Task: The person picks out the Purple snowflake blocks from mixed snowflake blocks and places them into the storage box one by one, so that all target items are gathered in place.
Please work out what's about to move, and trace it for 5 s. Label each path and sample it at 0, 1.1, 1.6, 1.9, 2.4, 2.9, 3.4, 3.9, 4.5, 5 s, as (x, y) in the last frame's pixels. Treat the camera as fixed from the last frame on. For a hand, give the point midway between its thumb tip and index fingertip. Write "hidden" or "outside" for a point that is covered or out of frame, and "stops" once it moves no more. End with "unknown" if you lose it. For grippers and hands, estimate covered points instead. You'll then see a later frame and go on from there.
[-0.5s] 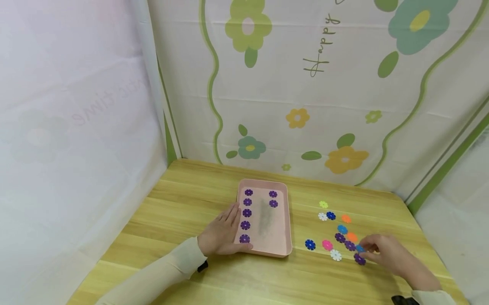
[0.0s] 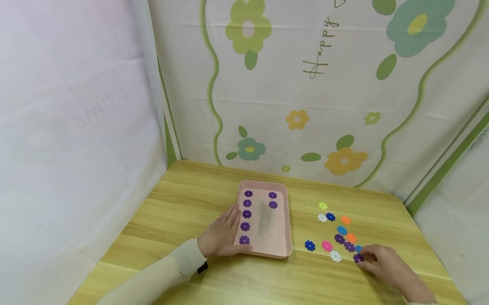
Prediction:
purple snowflake block: (358, 258) (345, 245) (318, 219) (301, 208) (278, 205) (274, 213) stops
right hand: (361, 264) (350, 247) (321, 218) (303, 207) (279, 203) (274, 210) (272, 210) (297, 212) (343, 238) (351, 252)

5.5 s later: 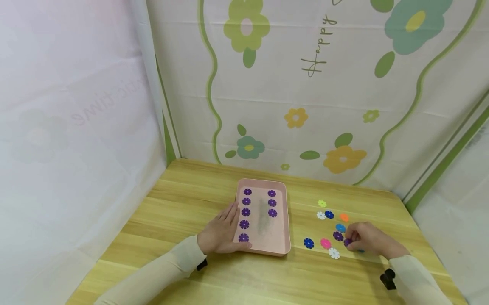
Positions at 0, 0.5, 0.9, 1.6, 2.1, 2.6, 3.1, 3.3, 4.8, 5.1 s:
purple snowflake block: (348, 242) (339, 238) (308, 225) (274, 222) stops
purple snowflake block: (338, 236) (338, 236) (338, 236) (338, 236) (338, 236) (338, 236) (338, 236) (338, 236) (322, 231) (303, 227)
right hand: (350, 248) (341, 237) (311, 224) (275, 220) (273, 222) (284, 213) (326, 221) (334, 227) (326, 231) (307, 227)

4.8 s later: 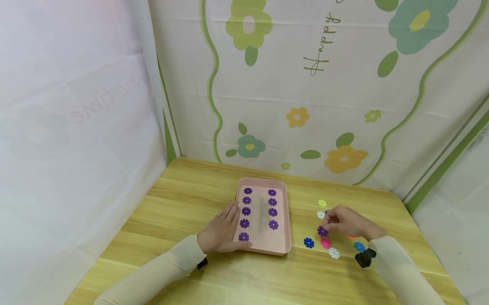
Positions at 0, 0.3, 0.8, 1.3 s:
purple snowflake block: (322, 230) (304, 227) (278, 231) (274, 239)
right hand: (326, 231) (308, 227) (280, 229) (273, 236)

